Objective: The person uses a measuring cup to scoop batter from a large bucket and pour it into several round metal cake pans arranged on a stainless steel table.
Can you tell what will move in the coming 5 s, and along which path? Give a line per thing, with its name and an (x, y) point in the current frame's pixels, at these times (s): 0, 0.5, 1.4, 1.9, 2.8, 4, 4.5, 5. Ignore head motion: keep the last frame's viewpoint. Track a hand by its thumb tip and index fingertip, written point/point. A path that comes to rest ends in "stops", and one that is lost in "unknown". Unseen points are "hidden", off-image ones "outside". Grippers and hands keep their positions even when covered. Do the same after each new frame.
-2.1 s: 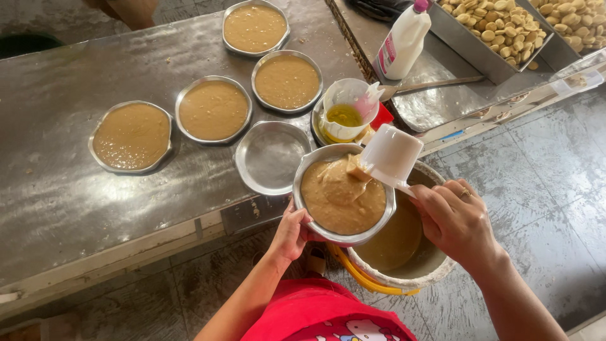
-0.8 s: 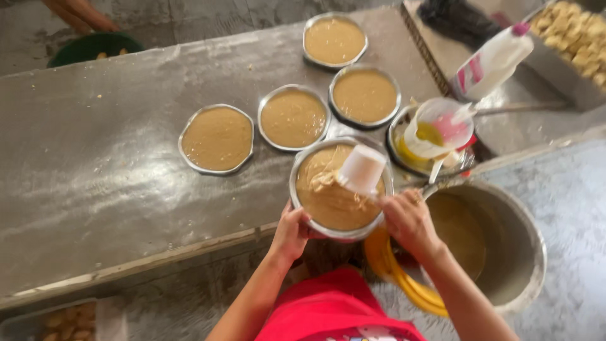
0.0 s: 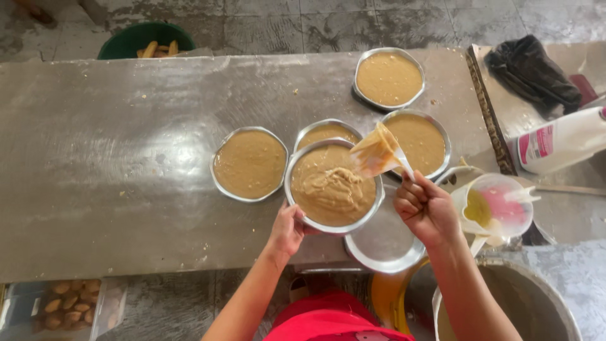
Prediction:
white plastic measuring cup: (379, 152) (421, 113) (513, 185) (478, 199) (522, 192) (501, 296) (427, 315) outside
round metal cake pan: (333, 186) (306, 90) (313, 83) stops
round metal cake pan: (384, 231) (384, 231) (384, 231) (384, 231) (384, 226) (443, 298) (429, 297) (447, 310)
left hand: (301, 213)/(305, 192) (287, 111)/(296, 110) (319, 162)/(326, 152) (351, 202)/(351, 191) (344, 228)/(341, 209) (383, 314)/(380, 278) (373, 316)/(369, 281) (391, 313)/(390, 281)
right hand: (420, 172)/(411, 176) (459, 138)/(453, 147) (557, 200)/(546, 201) (484, 192)/(487, 198) (544, 208)/(543, 212) (483, 292)/(481, 293) (447, 320)/(440, 325) outside

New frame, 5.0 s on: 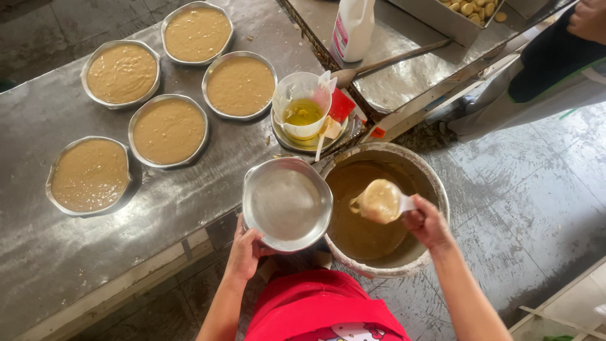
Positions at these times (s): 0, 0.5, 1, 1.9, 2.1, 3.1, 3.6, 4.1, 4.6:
white plastic measuring cup: (381, 202) (387, 182) (365, 183) (342, 190) (341, 183) (323, 144) (292, 123) (283, 96) (293, 107)
round metal cake pan: (287, 205) (336, 193) (342, 197) (336, 194) (327, 193) (288, 180) (273, 176) (248, 174) (217, 186)
left hand: (260, 233)/(256, 209) (307, 217)/(305, 190) (305, 222)/(306, 189) (298, 221)/(302, 189) (291, 221)/(295, 189) (255, 212)/(258, 183) (241, 208)/(242, 177) (220, 211)/(219, 179) (198, 227)/(196, 202)
right hand: (415, 197)/(416, 211) (437, 173)/(427, 180) (392, 228)/(393, 223) (384, 226)/(372, 212) (378, 218)/(367, 205) (352, 169)/(348, 165) (339, 128)/(344, 146) (326, 94)/(331, 108) (295, 98)/(304, 99)

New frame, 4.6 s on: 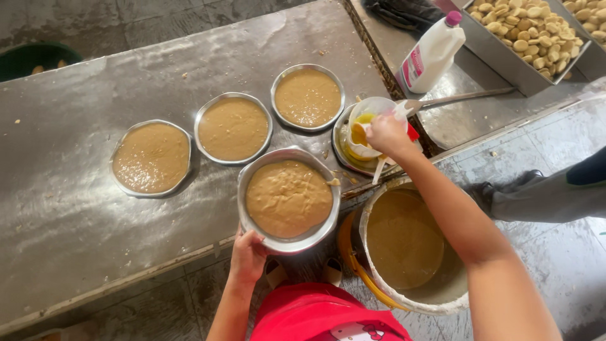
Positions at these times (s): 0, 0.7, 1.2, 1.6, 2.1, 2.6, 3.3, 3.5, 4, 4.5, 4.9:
white plastic measuring cup: (363, 134) (394, 114) (444, 142) (422, 223) (374, 247) (413, 248) (461, 228) (399, 236) (376, 219) (331, 221) (307, 175)
round metal cake pan: (288, 200) (300, 202) (313, 202) (309, 204) (307, 216) (334, 219) (381, 221) (385, 229) (345, 232) (305, 229) (280, 225)
left hand: (259, 236)/(259, 210) (269, 236)/(272, 210) (283, 235)/(284, 209) (282, 239)/(286, 223) (282, 256)/(280, 230) (305, 253)/(309, 226) (348, 246)/(348, 214) (347, 256)/(349, 220) (305, 266)/(305, 222) (262, 267)/(265, 229) (241, 265)/(244, 229)
right hand: (368, 126)/(375, 128) (402, 125)/(406, 136) (485, 162)/(487, 180) (432, 224)/(430, 226) (377, 248)/(377, 255) (451, 247)/(443, 256) (534, 228)/(526, 233) (435, 252)/(430, 253) (392, 259)/(397, 259) (353, 258)/(354, 258) (354, 186)/(352, 199)

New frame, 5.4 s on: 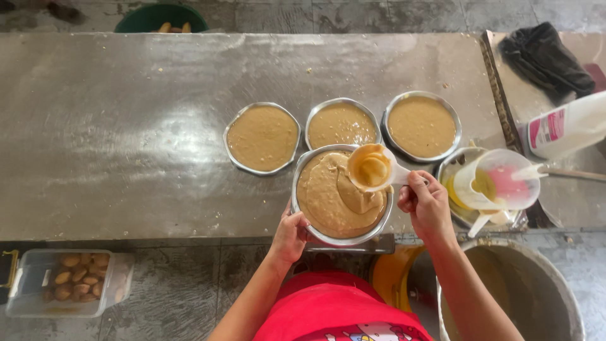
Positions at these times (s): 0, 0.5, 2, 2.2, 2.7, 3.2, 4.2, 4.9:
white plastic measuring cup: (373, 168) (380, 139) (382, 89) (401, 100) (484, 146) (582, 328) (467, 183) hidden
round metal cake pan: (342, 194) (332, 175) (271, 68) (271, 70) (280, 65) (280, 65) (280, 65) hidden
left hand: (304, 221)/(306, 191) (299, 202)/(297, 177) (266, 91)/(267, 90) (270, 89)/(270, 85) (301, 87)/(283, 78) (412, 232)/(430, 223) (420, 266)/(430, 264) outside
right hand: (415, 173)/(410, 181) (422, 143)/(419, 154) (417, 89)/(413, 94) (437, 101)/(432, 107) (519, 166)/(513, 168) outside (516, 201)/(498, 198) outside

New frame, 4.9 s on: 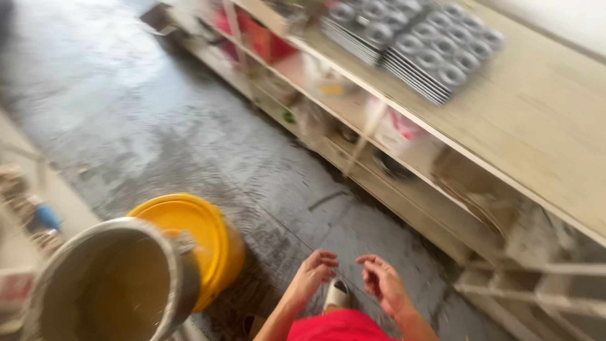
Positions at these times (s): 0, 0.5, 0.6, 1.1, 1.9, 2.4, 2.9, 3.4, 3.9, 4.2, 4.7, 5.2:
round metal cake pan: hidden hidden hidden hidden hidden (394, 183) (361, 222) (292, 331) outside outside outside outside
round metal cake pan: hidden hidden hidden hidden hidden (396, 173) (335, 215) (281, 337) outside outside outside outside
left hand: (327, 270)/(334, 257) (372, 238)/(380, 233) (372, 227)/(379, 222) (362, 205)/(367, 201) (362, 210)/(365, 207) (358, 217)/(361, 214) (310, 247)/(304, 245) outside outside outside outside outside
right hand: (367, 263)/(359, 262) (393, 201)/(389, 201) (393, 190)/(390, 190) (406, 147)/(403, 147) (415, 149)/(413, 151) (408, 183)/(407, 183) (369, 202)/(362, 201) (288, 291)/(274, 290) outside outside outside outside

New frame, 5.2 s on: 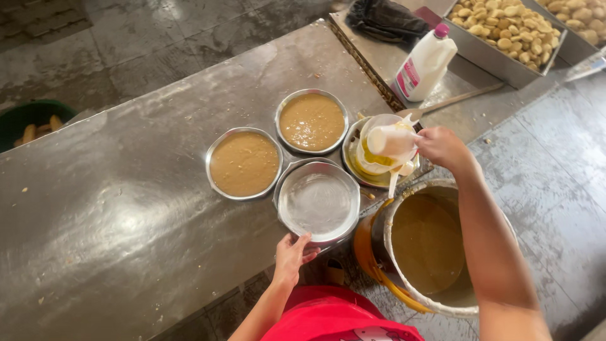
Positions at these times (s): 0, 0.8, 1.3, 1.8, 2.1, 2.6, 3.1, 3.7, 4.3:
white plastic measuring cup: (389, 142) (453, 190) (434, 239) (407, 223) (399, 257) (465, 245) (461, 243) (487, 240) (478, 241)
round metal cake pan: (318, 202) (361, 234) (396, 241) (364, 241) (366, 241) (384, 242) (446, 243) stops
left hand: (307, 235)/(307, 236) (324, 249)/(331, 237) (364, 260)/(366, 245) (341, 271)/(341, 259) (341, 267)/(340, 254) (358, 266)/(351, 238) (410, 264)/(407, 230) stops
right hand: (417, 139)/(417, 144) (482, 217)/(475, 201) (448, 250)/(451, 241) (407, 235)/(405, 227) (429, 256)/(420, 253) (510, 258)/(502, 252) (499, 273)/(497, 256) (512, 288)/(506, 274) (514, 274)/(511, 258)

